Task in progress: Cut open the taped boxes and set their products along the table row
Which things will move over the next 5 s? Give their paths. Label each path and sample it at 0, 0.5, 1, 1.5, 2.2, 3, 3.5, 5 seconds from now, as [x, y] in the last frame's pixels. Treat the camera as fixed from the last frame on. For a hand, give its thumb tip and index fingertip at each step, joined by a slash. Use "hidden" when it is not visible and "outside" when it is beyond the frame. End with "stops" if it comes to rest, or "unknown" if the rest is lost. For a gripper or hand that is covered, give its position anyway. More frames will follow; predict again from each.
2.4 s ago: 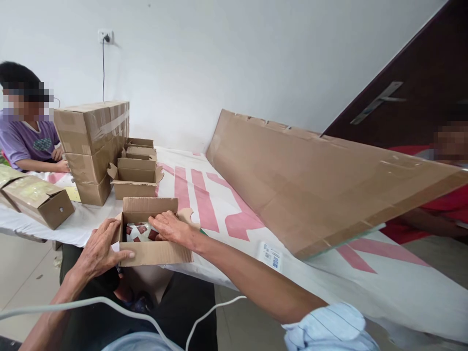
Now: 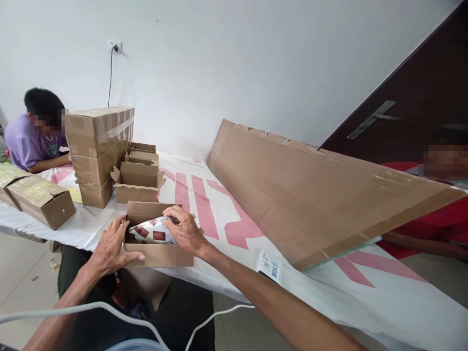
white Super Meal pouch: [152, 230] [160, 207] [155, 211] [148, 192] [148, 189] [146, 195] [146, 186] [177, 170]
left hand: [140, 254]/[132, 222] [143, 222]/[141, 204] [145, 204]/[139, 198] [141, 201]/[131, 194] [140, 197]/[131, 189] [139, 204]/[136, 200] [139, 198]/[134, 191] [147, 201]/[146, 183]
right hand: [166, 219]/[163, 222] [181, 187]/[182, 192] [171, 184]/[172, 188] [153, 202]/[153, 198] [161, 195]/[162, 192] [157, 196]/[160, 194] unknown

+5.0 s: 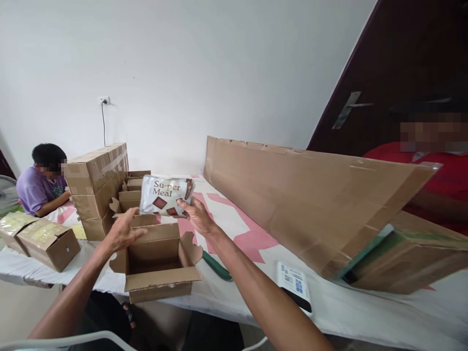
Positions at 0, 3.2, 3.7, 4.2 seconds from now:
white Super Meal pouch: [166, 196] hidden hidden [169, 224]
open empty cardboard box: [132, 203] [146, 185] [152, 178] [152, 178]
left hand: [145, 230]/[143, 211] [151, 200]/[148, 202] [165, 197]/[162, 199] [160, 220]/[158, 220]

